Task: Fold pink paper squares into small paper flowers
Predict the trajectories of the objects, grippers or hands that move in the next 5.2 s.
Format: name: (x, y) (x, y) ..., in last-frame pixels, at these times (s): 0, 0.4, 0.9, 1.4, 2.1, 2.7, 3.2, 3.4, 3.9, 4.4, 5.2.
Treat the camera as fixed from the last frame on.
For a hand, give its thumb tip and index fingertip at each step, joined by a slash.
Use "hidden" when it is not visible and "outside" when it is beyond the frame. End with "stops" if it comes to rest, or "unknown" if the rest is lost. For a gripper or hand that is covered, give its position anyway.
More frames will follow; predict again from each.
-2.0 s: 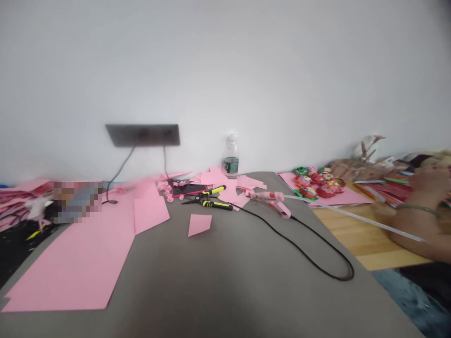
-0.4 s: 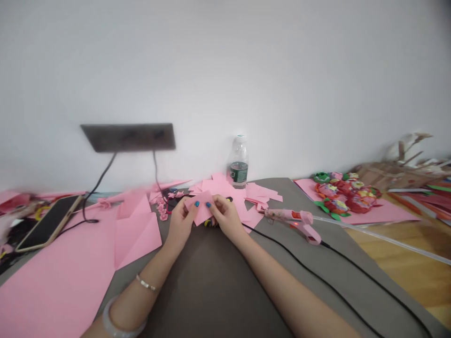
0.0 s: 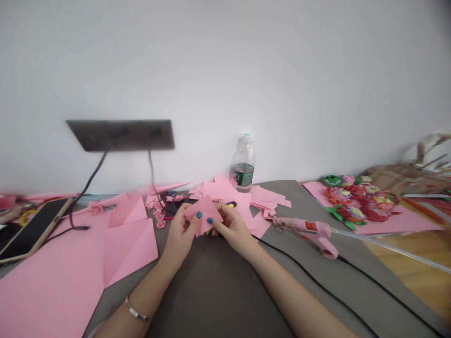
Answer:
small pink paper square: (204, 214) (208, 217) (211, 221) (215, 224) (211, 221) (209, 231) (211, 229) (210, 229) (210, 230) (210, 231) (211, 237)
left hand: (204, 213)/(199, 213) (207, 217)/(207, 216) (199, 226)/(216, 228) (213, 221)/(216, 229) (213, 225)/(219, 216) (206, 217)/(206, 227) (210, 219)/(211, 222) (209, 218)/(212, 223) (208, 218)/(213, 223) (206, 219)/(209, 228) (211, 222)/(212, 234)
right hand: (208, 216)/(211, 216) (212, 212)/(213, 215) (218, 206)/(215, 209) (212, 215)/(213, 219) (216, 213)/(220, 212) (210, 217)/(210, 223) (209, 217)/(213, 221) (210, 217)/(214, 222) (208, 219)/(213, 222) (209, 219)/(211, 221) (210, 218)/(217, 227)

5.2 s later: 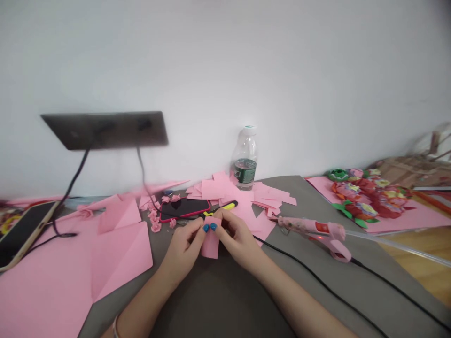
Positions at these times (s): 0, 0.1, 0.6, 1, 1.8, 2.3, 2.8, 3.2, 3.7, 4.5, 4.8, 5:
small pink paper square: (211, 238) (213, 242) (214, 243) (222, 223) (209, 229) (209, 222) (214, 242) (218, 226) (214, 211) (203, 217) (202, 214) (202, 221)
left hand: (211, 226)/(211, 239) (211, 227)/(212, 242) (209, 232)/(202, 247) (203, 225)/(200, 242) (204, 222)/(208, 228) (196, 219)/(197, 226) (207, 233)/(202, 242) (204, 228)/(201, 239) (201, 220)/(203, 223) (197, 216)/(195, 228) (203, 220)/(200, 228) (200, 216)/(200, 220)
right hand: (209, 222)/(217, 231) (210, 221)/(216, 232) (211, 219)/(216, 225) (226, 205)/(230, 214) (212, 225)/(212, 223) (219, 215)/(225, 216) (212, 217)/(217, 223) (223, 207)/(225, 215) (211, 216)/(221, 226) (215, 214)/(216, 231) (210, 218)/(215, 224) (212, 216)/(216, 220)

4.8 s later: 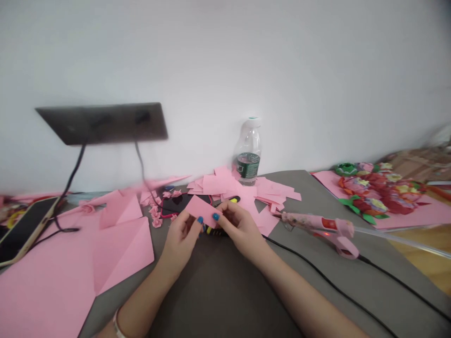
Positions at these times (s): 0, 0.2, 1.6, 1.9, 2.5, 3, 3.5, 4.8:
small pink paper square: (203, 210) (203, 217) (207, 216) (207, 216) (210, 216) (210, 216) (210, 220) (207, 221)
left hand: (204, 216)/(202, 224) (201, 213)/(201, 217) (196, 211)/(200, 215) (197, 212)/(201, 217) (199, 213)/(201, 222) (197, 215)/(200, 222) (202, 217)/(204, 221) (200, 217)/(199, 225)
right hand: (211, 214)/(217, 221) (214, 213)/(217, 217) (218, 207)/(223, 216) (219, 206)/(225, 218) (221, 206)/(225, 217) (222, 206)/(224, 217) (214, 214)/(216, 219) (214, 215)/(215, 221)

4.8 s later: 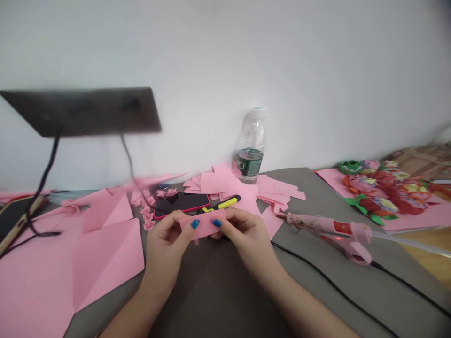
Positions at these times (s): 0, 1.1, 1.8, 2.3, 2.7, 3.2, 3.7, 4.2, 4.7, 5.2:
small pink paper square: (204, 224) (200, 230) (200, 230) (201, 230) (202, 230) (205, 231) (208, 250) (202, 261) (202, 257) (204, 254)
left hand: (197, 220)/(195, 229) (200, 222)/(203, 224) (200, 222)/(204, 223) (200, 223)/(203, 227) (201, 223)/(201, 233) (203, 223)/(205, 232) (208, 228)/(206, 245) (207, 226)/(204, 243) (203, 224)/(200, 241) (201, 222)/(200, 239)
right hand: (212, 218)/(213, 224) (209, 219)/(210, 231) (210, 219)/(207, 229) (211, 218)/(211, 233) (213, 218)/(214, 234) (213, 216)/(216, 233) (208, 227)/(224, 243) (205, 234)/(225, 248) (200, 232)/(222, 250) (205, 224)/(214, 254)

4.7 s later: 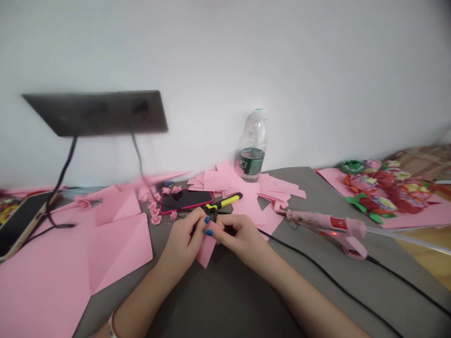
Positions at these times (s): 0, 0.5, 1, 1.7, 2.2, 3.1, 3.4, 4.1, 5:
small pink paper square: (206, 248) (208, 245) (207, 243) (219, 232) (217, 248) (214, 215) (211, 224) (215, 221) (208, 216)
left hand: (207, 218)/(204, 234) (206, 217)/(204, 232) (204, 214)/(201, 229) (202, 216)/(199, 232) (205, 217)/(201, 232) (198, 209)/(198, 221) (203, 214)/(203, 224) (215, 230)/(216, 213) (210, 216)/(210, 214)
right hand: (205, 225)/(225, 242) (210, 218)/(217, 246) (209, 221)/(225, 244) (216, 214)/(216, 224) (212, 228)/(217, 240) (221, 205)/(222, 214) (213, 215)/(216, 222) (212, 217)/(212, 219) (216, 212)/(218, 215)

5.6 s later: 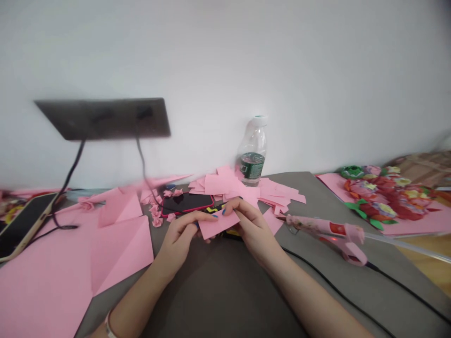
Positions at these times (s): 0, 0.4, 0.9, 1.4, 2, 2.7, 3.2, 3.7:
small pink paper square: (218, 223) (216, 220) (211, 239) (210, 217) stops
left hand: (201, 221)/(214, 220) (213, 219)/(212, 224) (211, 219)/(210, 225) (206, 215)/(204, 211) (202, 215)/(207, 214) stops
right hand: (229, 212)/(226, 215) (225, 210)/(218, 207) (212, 224)/(212, 231) (217, 216)/(221, 222) (220, 212)/(224, 216) stops

